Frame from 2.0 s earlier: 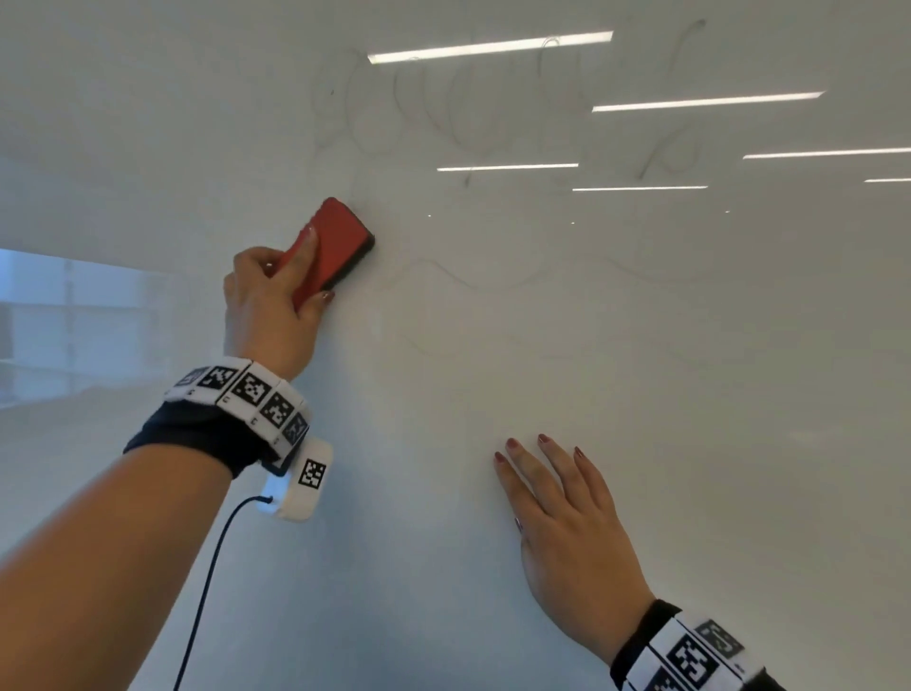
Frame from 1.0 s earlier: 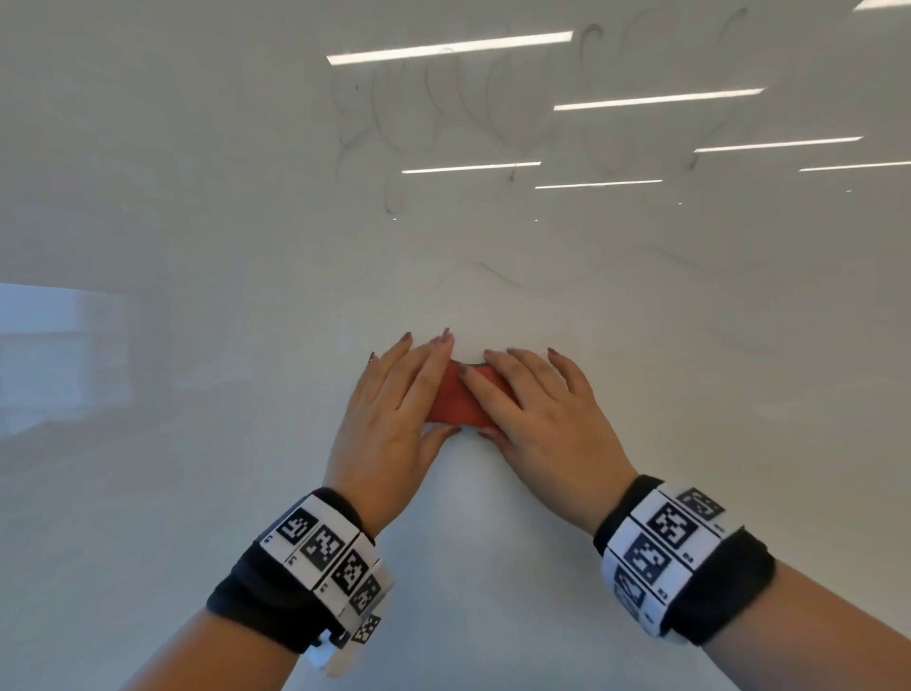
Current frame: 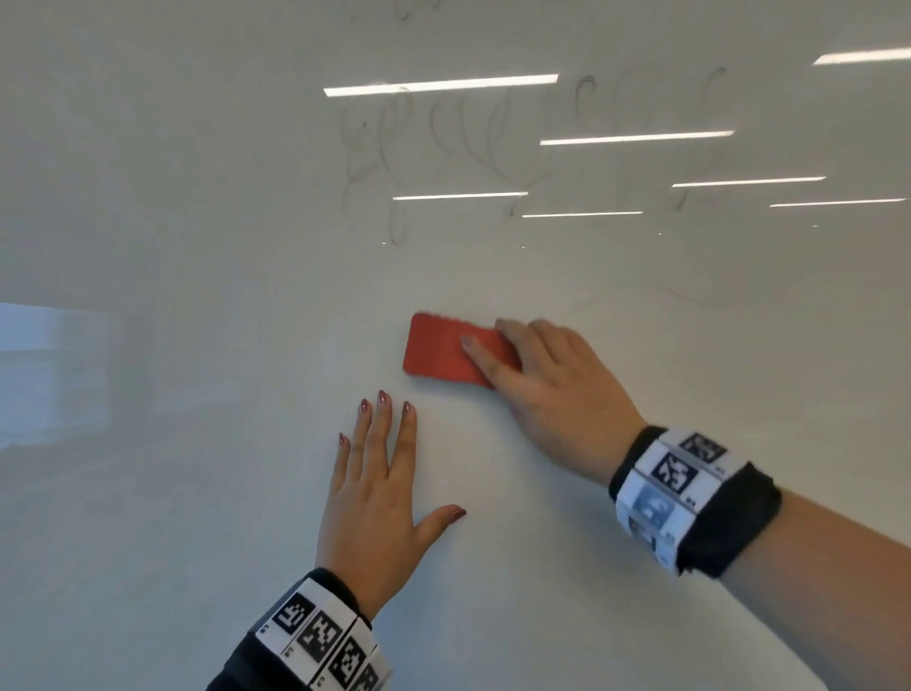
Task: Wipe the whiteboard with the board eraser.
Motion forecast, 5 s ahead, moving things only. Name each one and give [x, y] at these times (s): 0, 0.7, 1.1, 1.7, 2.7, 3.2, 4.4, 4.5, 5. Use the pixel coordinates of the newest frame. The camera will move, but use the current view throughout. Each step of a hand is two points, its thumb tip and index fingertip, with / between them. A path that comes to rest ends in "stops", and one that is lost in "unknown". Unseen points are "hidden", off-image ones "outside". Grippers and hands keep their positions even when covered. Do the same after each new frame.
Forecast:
red board eraser: [467, 352] [465, 354] [609, 254] [616, 335] [770, 258] [713, 351] [828, 112] [884, 75] [783, 162]
left hand: [462, 503]/[405, 412] [465, 503]/[404, 410] [502, 428]/[444, 332] [559, 422]/[490, 325] [596, 410]/[494, 318] [659, 370]/[606, 265] [663, 366]/[593, 274] [665, 366]/[593, 276] [690, 351]/[598, 277]
right hand: [513, 385]/[483, 333] [504, 386]/[475, 334] [603, 309]/[626, 244] [660, 369]/[630, 322] [791, 308]/[787, 246] [764, 378]/[730, 331] [834, 168]/[850, 97] [872, 134]/[903, 58] [806, 223]/[799, 152]

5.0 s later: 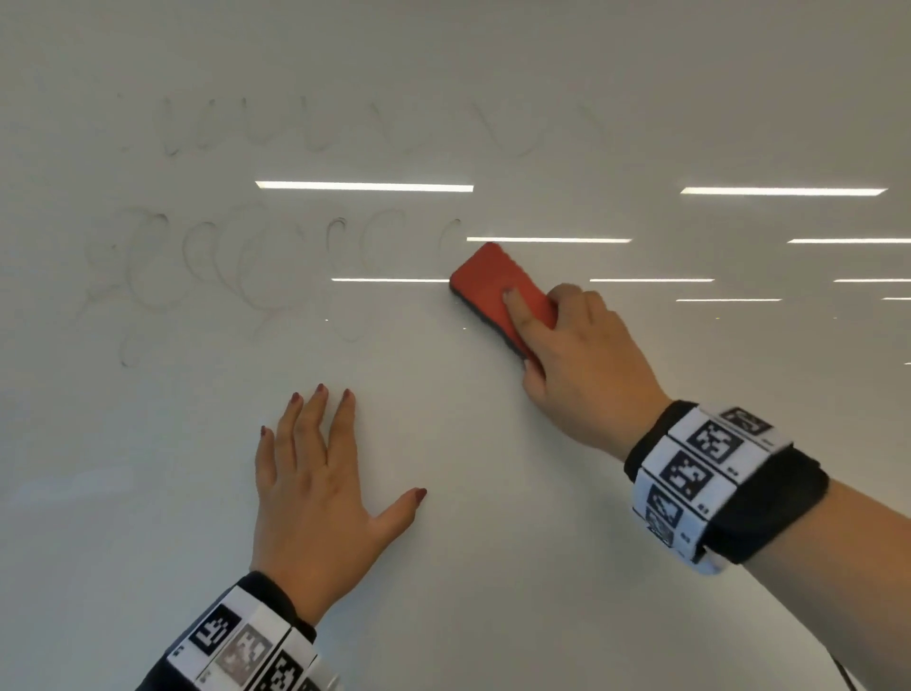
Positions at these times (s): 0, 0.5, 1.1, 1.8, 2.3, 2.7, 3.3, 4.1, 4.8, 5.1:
red board eraser: [508, 305] [528, 309] [568, 249] [548, 220] [601, 141] [512, 193] [554, 151] [528, 138] [492, 140] [472, 139]
left hand: [419, 491]/[347, 406] [460, 470]/[400, 384] [462, 467]/[397, 389] [472, 411]/[418, 326] [480, 404]/[427, 323] [476, 400]/[426, 325] [474, 400]/[429, 305] [398, 349]/[350, 266] [365, 352]/[322, 262] [364, 353]/[323, 263]
right hand: [532, 360]/[523, 296] [562, 354]/[538, 308] [580, 302]/[577, 247] [570, 270]/[556, 218] [595, 181]/[606, 130] [528, 237]/[517, 180] [561, 197]/[560, 136] [523, 181]/[534, 125] [495, 178]/[499, 123] [473, 180]/[480, 122]

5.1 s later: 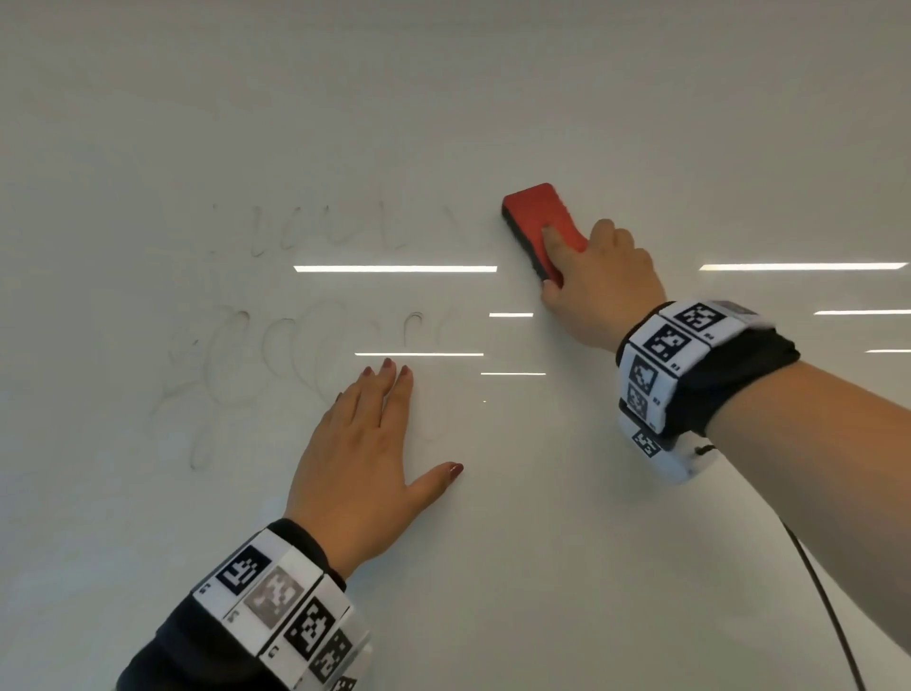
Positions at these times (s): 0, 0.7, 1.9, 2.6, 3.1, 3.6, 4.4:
red board eraser: [547, 237] [469, 348] [568, 241] [536, 272] [518, 239] [435, 247] [420, 231]
left hand: [455, 459]/[404, 358] [456, 462]/[403, 362] [447, 466]/[400, 360] [440, 472]/[387, 358] [341, 493]/[300, 367] [340, 495]/[295, 372] [342, 494]/[286, 370]
right hand: [549, 274]/[553, 221] [473, 392]/[471, 321] [566, 277]/[576, 226] [543, 317]/[545, 270] [505, 284]/[524, 235] [436, 290]/[444, 238] [423, 270]/[433, 226]

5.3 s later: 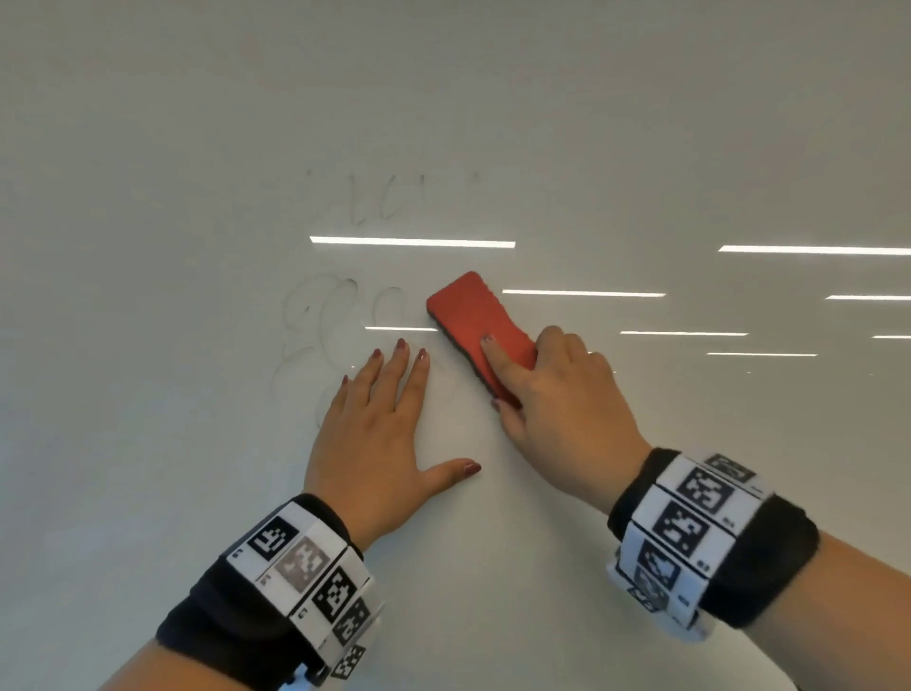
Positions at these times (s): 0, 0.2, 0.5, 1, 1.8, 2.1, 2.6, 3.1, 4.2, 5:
red board eraser: [485, 338] [530, 311] [509, 356] [587, 330] [495, 294] [461, 335] [399, 377] [375, 364] [329, 389] [373, 303]
left hand: [478, 457]/[420, 341] [478, 458]/[421, 344] [477, 460]/[419, 345] [478, 460]/[416, 347] [322, 462]/[258, 340] [312, 475]/[257, 353] [313, 471]/[256, 352] [315, 472]/[256, 352] [311, 478]/[250, 355] [303, 479]/[242, 351]
right hand: [499, 393]/[494, 333] [548, 358]/[538, 301] [523, 416]/[519, 355] [593, 384]/[595, 325] [505, 339]/[506, 273] [471, 393]/[472, 323] [423, 425]/[411, 366] [386, 413]/[387, 359] [338, 448]/[344, 387] [357, 338]/[382, 281]

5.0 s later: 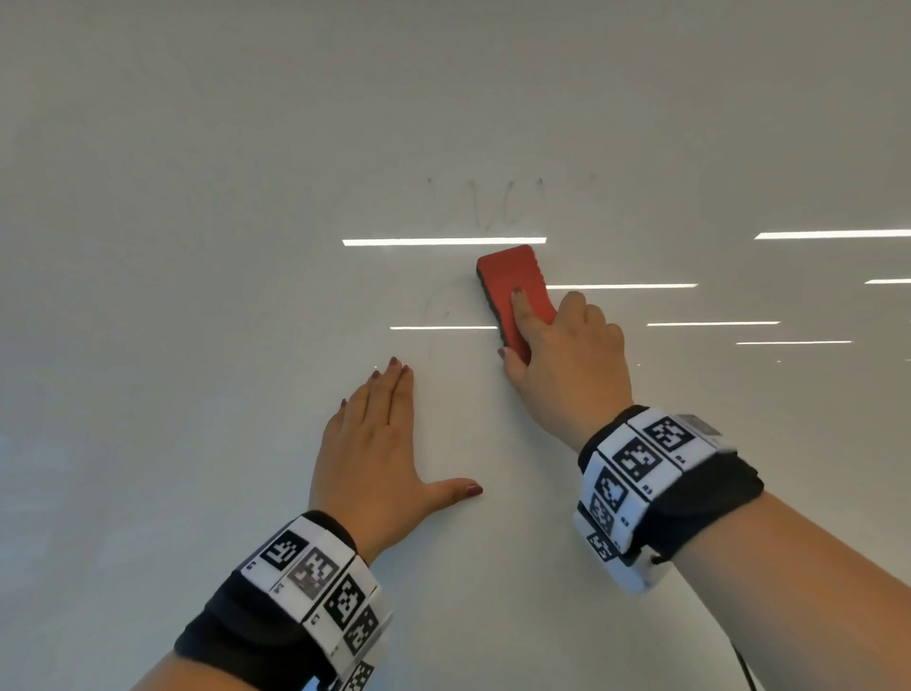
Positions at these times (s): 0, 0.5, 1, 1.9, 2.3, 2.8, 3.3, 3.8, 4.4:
red board eraser: [520, 306] [492, 308] [435, 325] [514, 314] [586, 230] [574, 203] [523, 220] [457, 242] [457, 203]
left hand: [481, 476]/[401, 356] [480, 477]/[398, 356] [483, 478]/[399, 358] [491, 435]/[411, 328] [493, 406]/[423, 307] [487, 409]/[423, 308] [486, 408]/[423, 308] stops
right hand: [507, 340]/[524, 284] [500, 344]/[493, 292] [445, 363]/[441, 305] [544, 337]/[509, 291] [600, 262]/[593, 219] [572, 233]/[580, 191] [529, 251]/[527, 204] [463, 276]/[464, 223] [461, 230]/[462, 191]

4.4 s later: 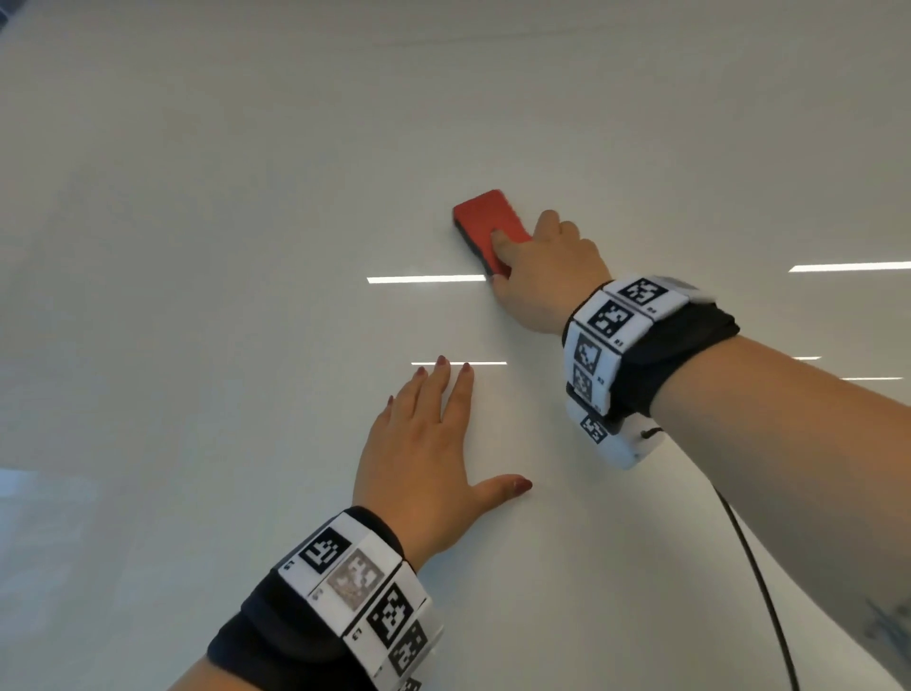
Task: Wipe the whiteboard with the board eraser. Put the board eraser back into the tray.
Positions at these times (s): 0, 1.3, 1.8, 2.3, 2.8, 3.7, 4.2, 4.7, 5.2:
red board eraser: [497, 238] [505, 278] [539, 343] [659, 367] [663, 483] outside outside outside hidden
left hand: [530, 469]/[464, 349] [530, 470]/[463, 352] [524, 475]/[462, 359] [528, 477]/[465, 361] [555, 485]/[492, 378] outside/[777, 646] outside unknown
right hand: [502, 266]/[502, 226] [508, 317]/[506, 262] [552, 386]/[537, 320] [643, 409]/[665, 342] [713, 561]/[669, 472] outside outside unknown

